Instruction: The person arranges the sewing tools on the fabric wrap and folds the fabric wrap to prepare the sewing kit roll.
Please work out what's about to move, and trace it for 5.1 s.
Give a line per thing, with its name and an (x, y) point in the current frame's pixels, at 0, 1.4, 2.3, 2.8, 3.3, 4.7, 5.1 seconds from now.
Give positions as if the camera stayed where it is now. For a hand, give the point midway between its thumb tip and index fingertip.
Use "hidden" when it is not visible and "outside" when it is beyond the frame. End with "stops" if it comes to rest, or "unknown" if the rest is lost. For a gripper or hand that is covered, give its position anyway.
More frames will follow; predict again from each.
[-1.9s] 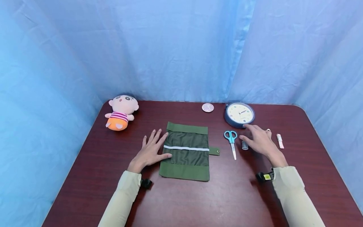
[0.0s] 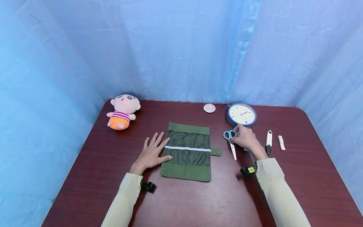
blue-handled scissors: (231, 143) (224, 139) (208, 133) (199, 132) (190, 131) (181, 132) (180, 137)
right hand: (234, 135) (227, 130) (212, 124) (202, 123) (194, 122) (185, 124) (185, 128)

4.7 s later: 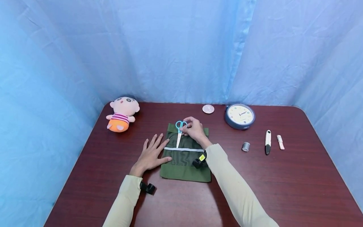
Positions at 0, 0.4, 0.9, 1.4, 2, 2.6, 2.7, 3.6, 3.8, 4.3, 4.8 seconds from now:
blue-handled scissors: (180, 133) (179, 138) (179, 141) (178, 144) (177, 148) (177, 150) stops
right hand: (184, 125) (184, 129) (183, 132) (183, 136) (182, 139) (182, 142) (181, 142) (181, 136) (183, 133) (199, 124) (226, 121)

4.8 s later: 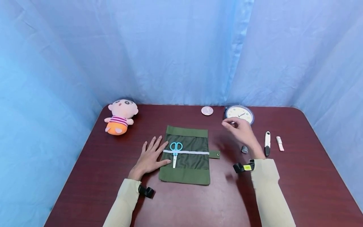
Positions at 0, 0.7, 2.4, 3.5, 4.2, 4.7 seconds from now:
right hand: (225, 123) (251, 128) (249, 146) stops

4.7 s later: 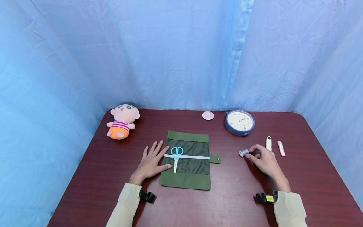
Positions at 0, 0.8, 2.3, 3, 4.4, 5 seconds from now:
gray thread spool: (244, 153) (244, 152) (242, 148) (229, 146) (203, 145) (194, 147)
right hand: (250, 153) (247, 153) (244, 147) (232, 145) (206, 143) (197, 145)

